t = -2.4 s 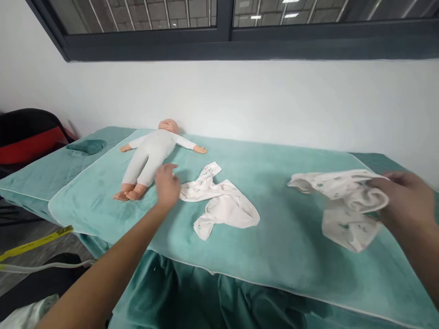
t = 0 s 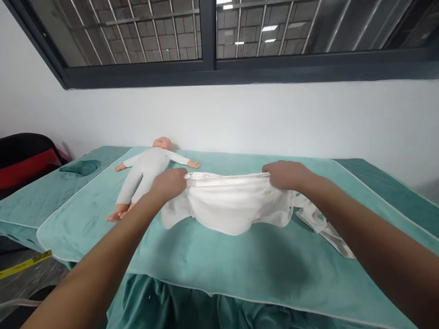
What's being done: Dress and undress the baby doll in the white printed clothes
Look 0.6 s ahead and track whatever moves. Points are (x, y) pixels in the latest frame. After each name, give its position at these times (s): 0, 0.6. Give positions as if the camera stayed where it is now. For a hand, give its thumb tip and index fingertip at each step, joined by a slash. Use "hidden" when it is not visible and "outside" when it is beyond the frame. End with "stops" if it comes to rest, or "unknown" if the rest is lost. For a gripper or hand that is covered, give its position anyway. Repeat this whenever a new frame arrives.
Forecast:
white printed baby shirt: (230, 201) (223, 194)
left hand: (183, 180)/(186, 182) (209, 179)/(209, 179)
right hand: (277, 180)/(267, 179) (224, 179)/(227, 177)

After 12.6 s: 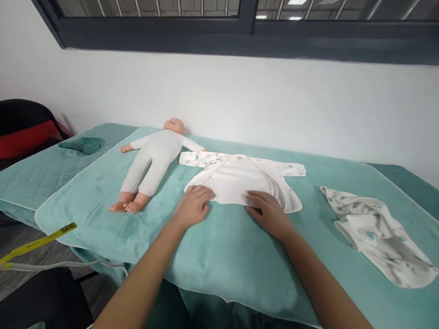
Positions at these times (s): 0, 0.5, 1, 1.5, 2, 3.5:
baby doll in white bodysuit: (159, 151) (159, 151) (159, 151) (159, 151) (158, 149) (248, 172)
white printed baby shirt: (240, 181) (242, 182) (243, 186) (238, 188) (225, 175) (225, 175)
left hand: (201, 197)/(211, 191) (203, 198)/(208, 198) (199, 196)/(202, 200) (194, 192)/(200, 191) (151, 153)/(146, 150) (241, 167)/(240, 163)
right hand: (249, 210)/(244, 199) (277, 211)/(267, 207) (281, 217)/(270, 215) (276, 217)/(266, 215) (178, 150)/(185, 143) (253, 141)/(255, 153)

